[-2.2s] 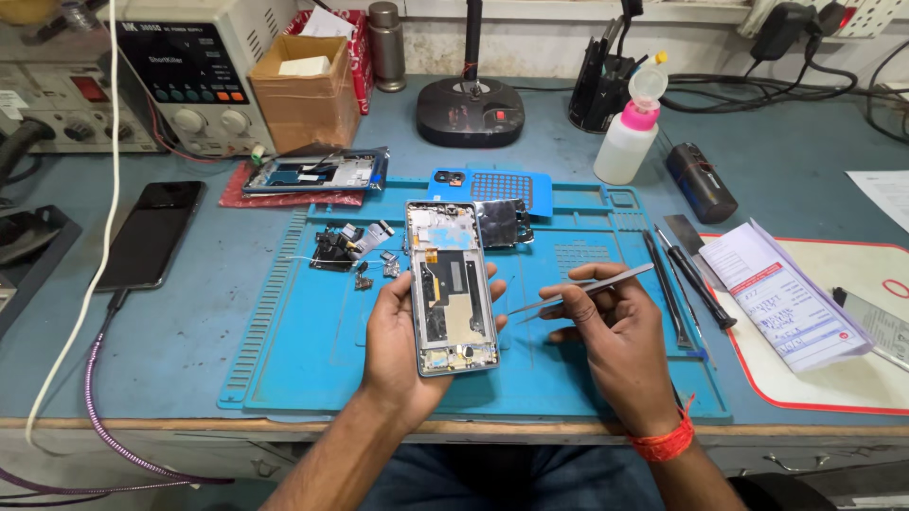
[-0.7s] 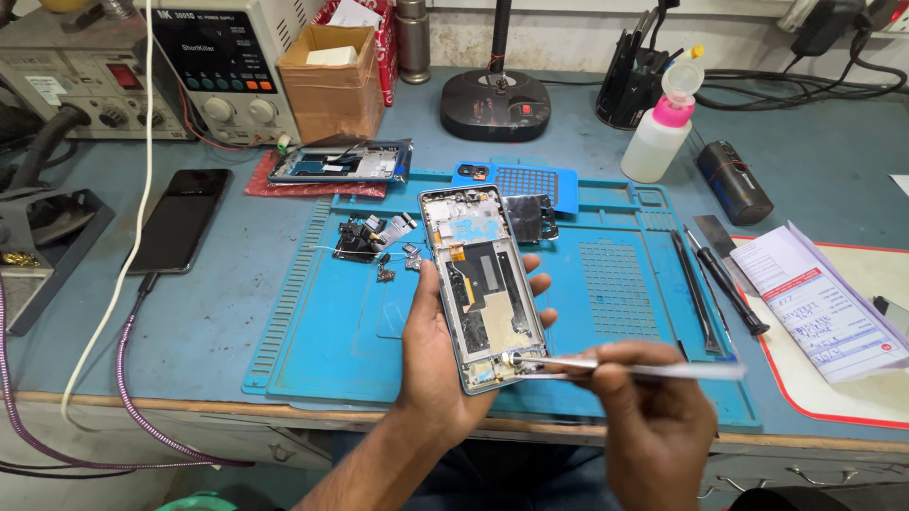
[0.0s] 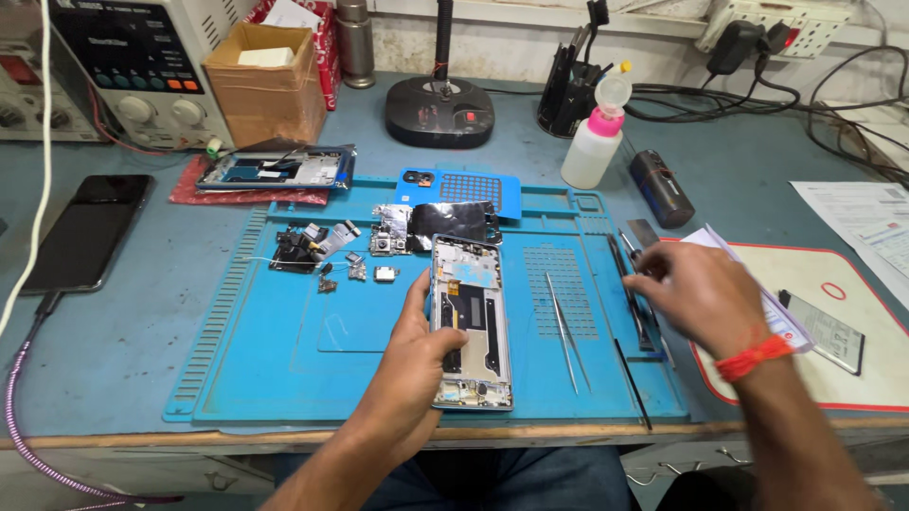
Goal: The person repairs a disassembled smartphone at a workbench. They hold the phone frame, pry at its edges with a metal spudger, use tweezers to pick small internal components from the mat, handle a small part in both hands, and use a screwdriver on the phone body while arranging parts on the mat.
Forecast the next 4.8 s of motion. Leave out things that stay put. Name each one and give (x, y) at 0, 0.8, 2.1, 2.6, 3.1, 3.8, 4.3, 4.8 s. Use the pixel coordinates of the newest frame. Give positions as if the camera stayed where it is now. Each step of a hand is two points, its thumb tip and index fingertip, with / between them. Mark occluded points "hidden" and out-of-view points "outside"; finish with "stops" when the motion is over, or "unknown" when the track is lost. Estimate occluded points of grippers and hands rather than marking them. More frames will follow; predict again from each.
open smartphone frame: (470, 324) (453, 335) (409, 351) stops
black precision screwdriver: (636, 257) (664, 229) (433, 331) (407, 354) (402, 345) (373, 368) (377, 369) (364, 387)
left hand: (461, 336)/(447, 265) (424, 341)/(390, 266) (302, 397)/(353, 359) (303, 391)/(336, 367) (304, 421)/(332, 378) (306, 441)/(330, 398) (310, 445)/(334, 402) (311, 445)/(333, 408)
right hand: (623, 284)/(640, 275) (614, 238)/(624, 230) (339, 365)/(331, 282) (310, 360)/(343, 344) (308, 388)/(313, 352) (286, 411)/(292, 389) (304, 427)/(301, 392) (311, 420)/(308, 417)

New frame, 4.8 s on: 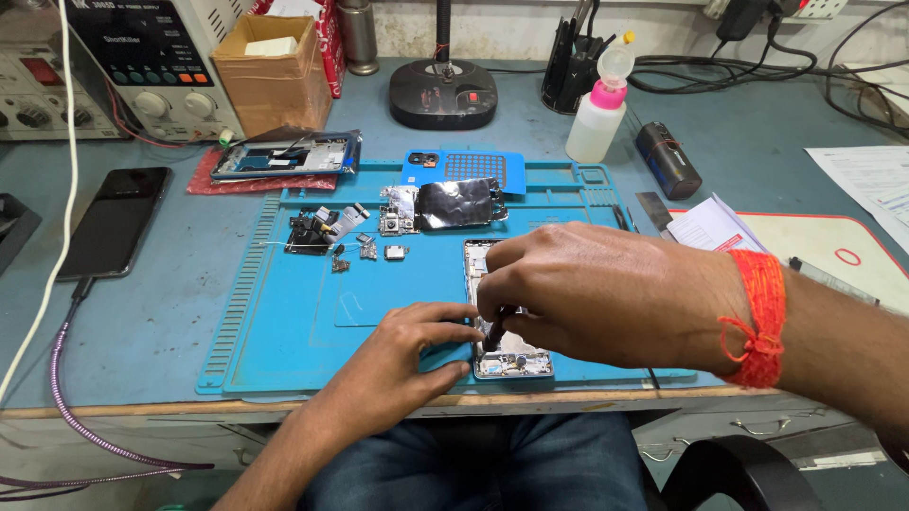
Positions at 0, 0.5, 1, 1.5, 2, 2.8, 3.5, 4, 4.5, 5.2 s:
metal tweezers: (571, 293) (571, 293) (571, 293) (571, 293) (571, 293) (571, 293) (569, 291) (605, 297) (567, 355) (568, 355)
black precision screwdriver: (500, 324) (499, 314) (609, 230) (655, 240) (665, 235) (603, 247) stops
left hand: (466, 372)/(478, 341) (478, 376)/(471, 349) (337, 279)/(335, 266) (330, 264)/(333, 248) (325, 260)/(327, 247) (422, 314)/(430, 287) (472, 380)/(491, 305) (479, 375)/(484, 311) stops
right hand: (507, 329)/(498, 330) (516, 321)/(498, 320) (623, 239)/(615, 219) (674, 250)/(671, 231) (687, 243)/(687, 228) (612, 260)/(625, 250) (556, 275)/(571, 275) (610, 289)/(610, 285) (556, 357)/(570, 347) (566, 349)/(580, 342)

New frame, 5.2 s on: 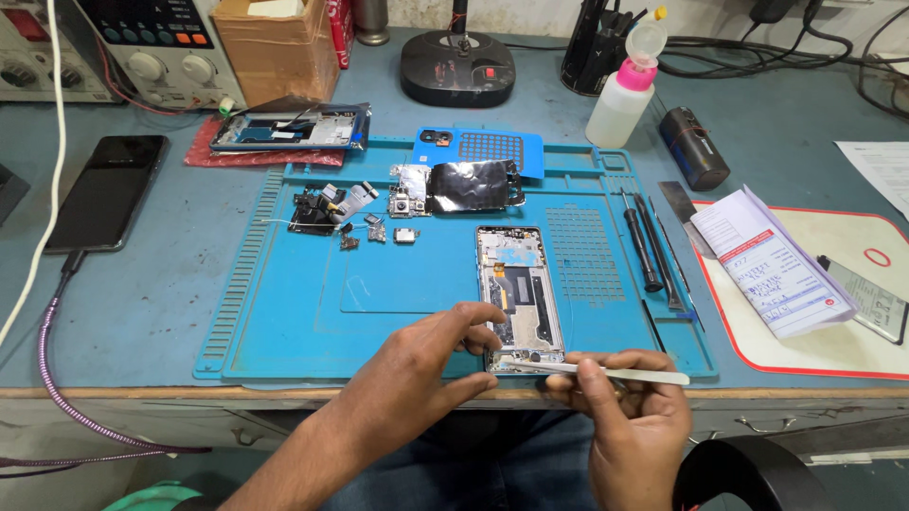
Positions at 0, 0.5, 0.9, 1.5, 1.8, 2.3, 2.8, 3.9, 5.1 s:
metal tweezers: (594, 369) (593, 367) (586, 366) (587, 365) (585, 368) (592, 371) (684, 338) (666, 336) (595, 331)
tiny dark bracket: hidden hidden hidden hidden hidden (491, 363) (364, 253) (283, 255) (288, 255)
left hand: (494, 385)/(500, 317) (495, 385)/(503, 311) (494, 384)/(503, 311) (497, 384)/(505, 312) (497, 385)/(501, 317) (498, 386)/(500, 332) (372, 271)/(352, 233) (281, 272)/(276, 244) (516, 322)/(478, 251)
right hand: (593, 362)/(607, 354) (587, 360)/(602, 352) (581, 360)/(590, 351) (581, 361)/(590, 352) (581, 365)/(592, 354) (590, 366)/(604, 354) (684, 331)/(698, 317) (668, 332)/(674, 321) (571, 338)/(565, 320)

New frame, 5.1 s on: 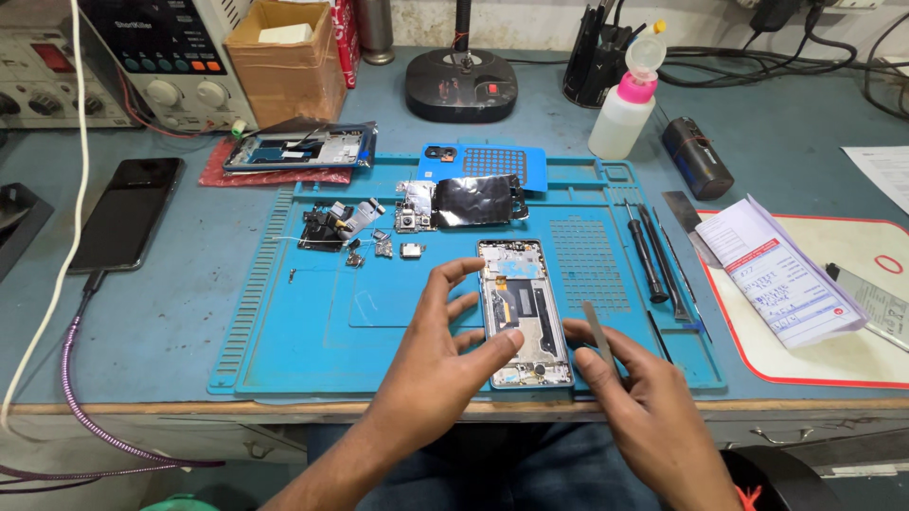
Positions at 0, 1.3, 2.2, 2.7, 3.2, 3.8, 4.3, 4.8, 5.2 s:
open smartphone frame: (523, 312) (534, 397) (545, 434) (546, 422) (533, 423) (537, 437) (542, 434) (548, 433) (550, 430)
metal tweezers: (601, 345) (611, 367) (667, 355) (626, 355) (621, 362) (624, 361) (631, 361) (618, 371) (595, 386)
left hand: (520, 337)/(482, 267) (509, 411)/(515, 343) (508, 433)/(513, 419) (499, 420)/(502, 402) (486, 419)/(490, 396) (486, 422)/(486, 391) (489, 419)/(492, 387) (492, 419)/(497, 389) (482, 420)/(494, 384)
right hand: (577, 352)/(570, 334) (575, 381)/(564, 362) (683, 346)/(657, 345) (616, 362)/(627, 348) (610, 366)/(611, 352) (615, 363)/(620, 348) (621, 363)/(631, 348) (605, 373)/(615, 359) (584, 386)/(595, 375)

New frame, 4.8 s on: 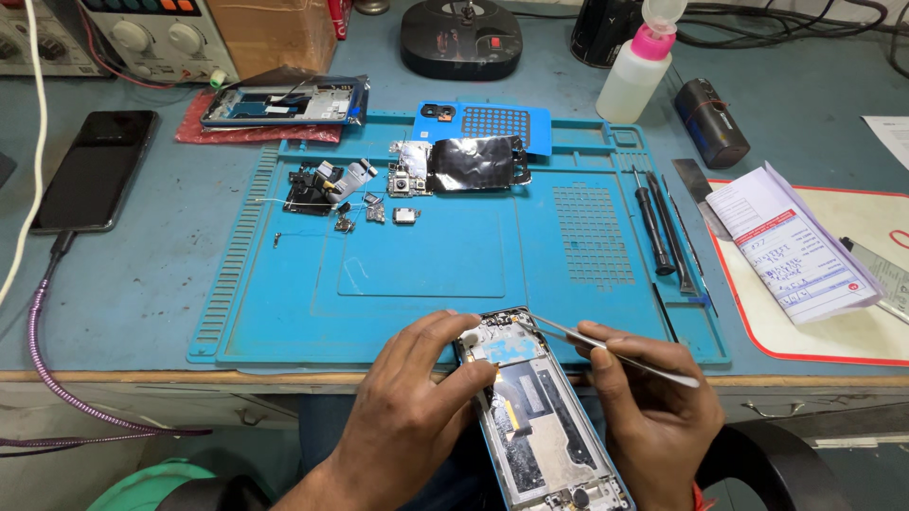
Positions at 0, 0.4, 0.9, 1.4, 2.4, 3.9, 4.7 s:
open smartphone frame: (538, 414) (540, 411) (539, 415) (539, 415) (539, 415) (551, 413) (562, 408)
metal tweezers: (615, 352) (590, 367) (589, 373) (585, 374) (586, 377) (593, 378) (628, 358)
left hand: (479, 399)/(485, 368) (469, 399)/(482, 363) (469, 402)/(482, 362) (465, 399)/(484, 358) (466, 401)/(487, 356) (480, 396)/(499, 354) (491, 397)/(505, 356)
right hand: (601, 354)/(613, 339) (579, 366)/(591, 356) (569, 376)/(589, 361) (572, 381)/(582, 365) (575, 382)/(588, 369) (586, 385)/(590, 368) (613, 356)/(616, 341)

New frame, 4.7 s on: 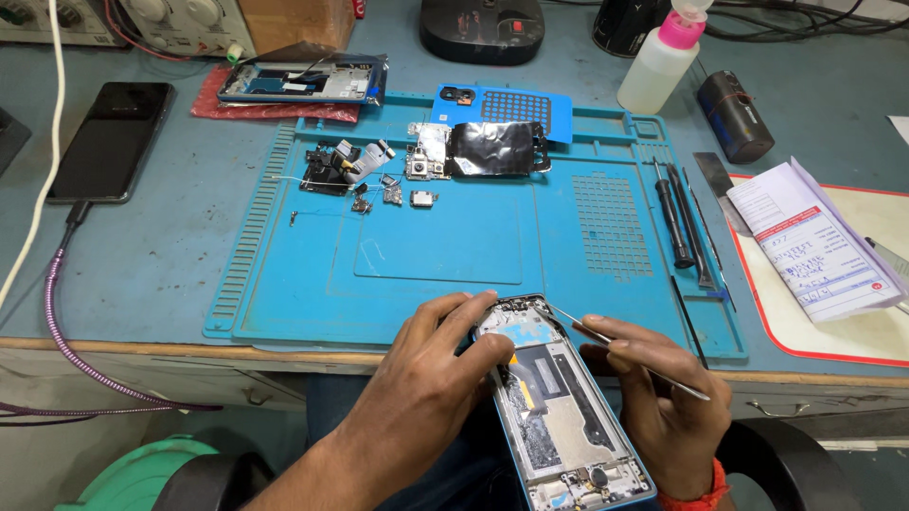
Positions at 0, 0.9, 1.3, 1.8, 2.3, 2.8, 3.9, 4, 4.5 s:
metal tweezers: (629, 353) (602, 364) (649, 332) (639, 319) (624, 289) (619, 327) (625, 362) stops
left hand: (489, 387)/(505, 347) (483, 386)/(499, 345) (484, 383)/(500, 348) (488, 384)/(502, 349) (487, 384)/(501, 352) (499, 376)/(512, 339) (502, 364)/(508, 339) stops
right hand: (614, 352)/(618, 337) (589, 364)/(597, 350) (636, 339)/(646, 318) (630, 326)/(644, 308) (617, 297)/(627, 281) (598, 329)/(608, 317) (601, 357)/(583, 349) stops

